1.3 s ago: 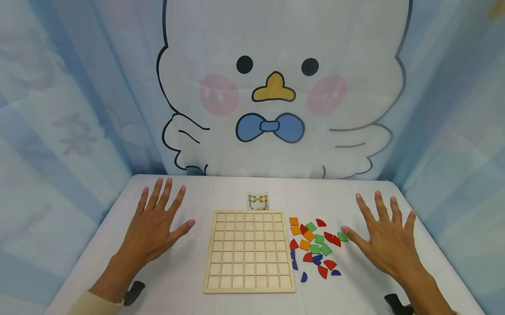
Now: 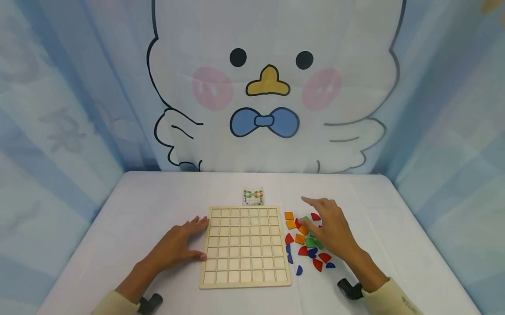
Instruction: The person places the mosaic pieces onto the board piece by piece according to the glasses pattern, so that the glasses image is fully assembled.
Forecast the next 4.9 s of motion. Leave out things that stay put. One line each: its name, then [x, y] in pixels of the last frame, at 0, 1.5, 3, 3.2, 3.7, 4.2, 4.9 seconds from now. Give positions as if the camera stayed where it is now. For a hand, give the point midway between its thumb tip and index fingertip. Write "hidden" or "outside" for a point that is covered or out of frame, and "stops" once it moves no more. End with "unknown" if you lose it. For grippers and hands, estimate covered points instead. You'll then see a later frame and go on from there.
orange square tile: [289, 215] [287, 213] [274, 224] [274, 228] stops
right hand: [302, 209] [289, 211] [277, 221] [276, 225] [280, 221] [299, 213] [298, 221]

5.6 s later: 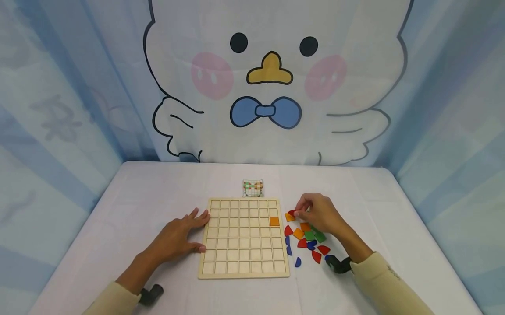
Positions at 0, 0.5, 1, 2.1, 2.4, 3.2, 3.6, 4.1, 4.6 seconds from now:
red quarter-circle tile: [292, 213] [279, 210] [272, 212] stops
orange square tile: [290, 217] [290, 217] [290, 217] [290, 217] [290, 217] [286, 213] [273, 211] [264, 210] [263, 212]
right hand: [296, 212] [284, 210] [275, 210] [280, 207] [290, 207] [290, 210] [276, 208] [266, 208] [265, 209]

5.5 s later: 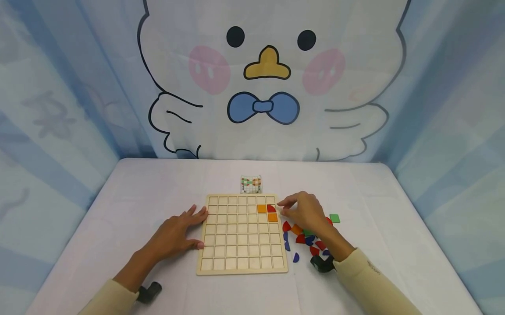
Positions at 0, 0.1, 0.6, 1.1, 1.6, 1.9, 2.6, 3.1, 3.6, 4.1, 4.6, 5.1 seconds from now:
red quarter-circle tile: [286, 227] [286, 227] [286, 226] [286, 225] [275, 212] [263, 209] [252, 209] stops
right hand: [282, 208] [284, 212] [285, 223] [287, 221] [278, 210] [266, 207] [255, 206] [255, 206] [275, 200] [295, 207] [302, 218] [302, 220]

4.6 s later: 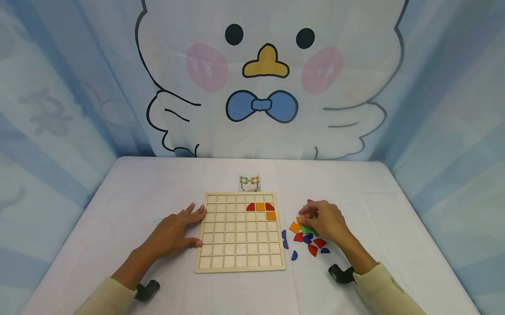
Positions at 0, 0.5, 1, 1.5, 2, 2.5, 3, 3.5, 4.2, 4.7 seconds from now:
orange square tile: [301, 220] [300, 221] [285, 214] [261, 212] [250, 215] stops
right hand: [300, 217] [300, 218] [288, 211] [264, 209] [254, 212] [256, 212] [280, 201] [308, 195] [309, 199] [306, 199]

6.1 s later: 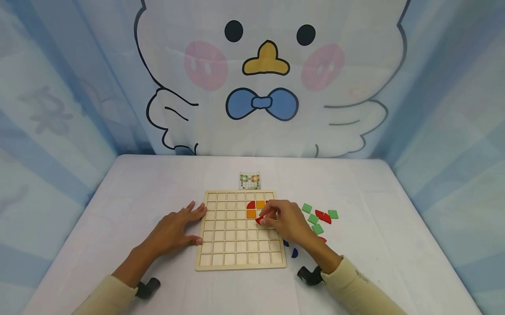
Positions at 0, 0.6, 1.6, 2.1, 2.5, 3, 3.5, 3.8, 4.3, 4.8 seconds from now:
orange square tile: [293, 227] [293, 227] [293, 227] [293, 227] [293, 227] [292, 227] [283, 223] [272, 225] [263, 224] [261, 223]
right hand: [262, 219] [254, 222] [267, 213] [286, 211] [294, 220] [295, 225] [286, 220] [275, 221] [265, 220] [264, 219]

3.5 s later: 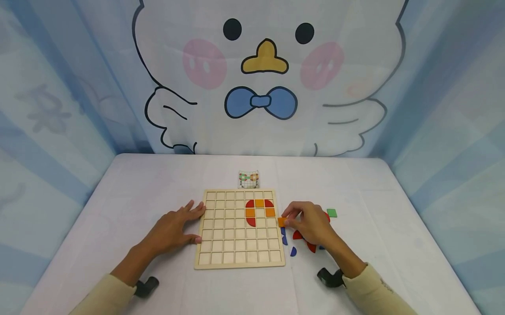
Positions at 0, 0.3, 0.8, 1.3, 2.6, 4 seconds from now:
orange square tile: [282, 222] [271, 223] [262, 223] stops
red quarter-circle tile: [318, 212] [318, 212] [318, 212] [318, 212] [318, 211] [303, 209]
right hand: [285, 219] [274, 220] [264, 219] [263, 218] [317, 209] [304, 209]

